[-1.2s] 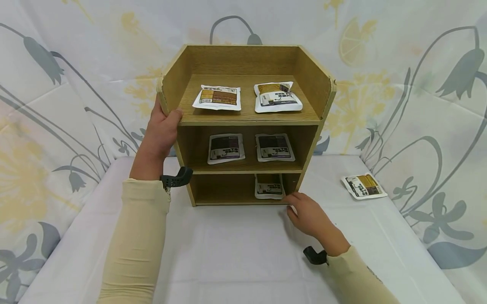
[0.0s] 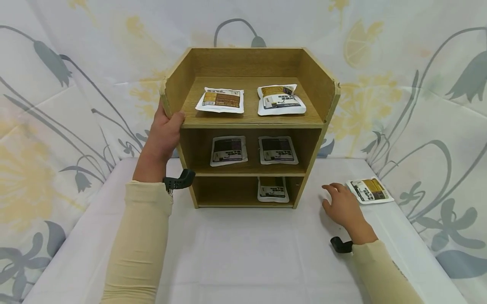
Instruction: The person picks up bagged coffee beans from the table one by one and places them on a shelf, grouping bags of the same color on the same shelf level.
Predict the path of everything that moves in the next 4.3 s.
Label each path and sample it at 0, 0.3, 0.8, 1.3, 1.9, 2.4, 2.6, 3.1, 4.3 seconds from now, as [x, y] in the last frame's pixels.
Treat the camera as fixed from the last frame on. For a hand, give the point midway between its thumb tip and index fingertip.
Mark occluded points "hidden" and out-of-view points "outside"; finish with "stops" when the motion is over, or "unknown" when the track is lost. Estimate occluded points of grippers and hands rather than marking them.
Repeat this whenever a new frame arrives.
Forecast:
white and yellow coffee bean bag: [370, 191] [370, 191] [370, 191] [373, 191] [371, 190] [373, 191] [372, 190] [359, 190] [327, 203]
right hand: [326, 192] [335, 188] [349, 182] [353, 181] [356, 186] [359, 188] [360, 187] [357, 188] [330, 196]

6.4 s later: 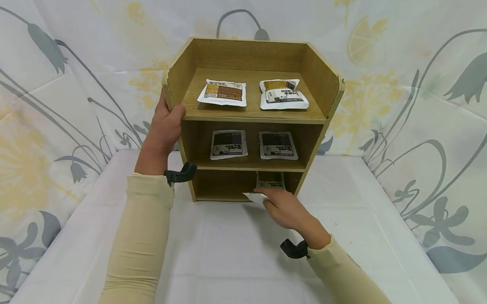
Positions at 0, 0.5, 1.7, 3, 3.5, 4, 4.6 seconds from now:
white and yellow coffee bean bag: [259, 199] [241, 194] [232, 186] [225, 182] stops
left hand: [186, 91] [185, 90] [184, 90] [185, 92] [185, 92] [185, 95] [184, 122]
right hand: [261, 194] [243, 192] [224, 190] [221, 187] [229, 193] [249, 196] [279, 194]

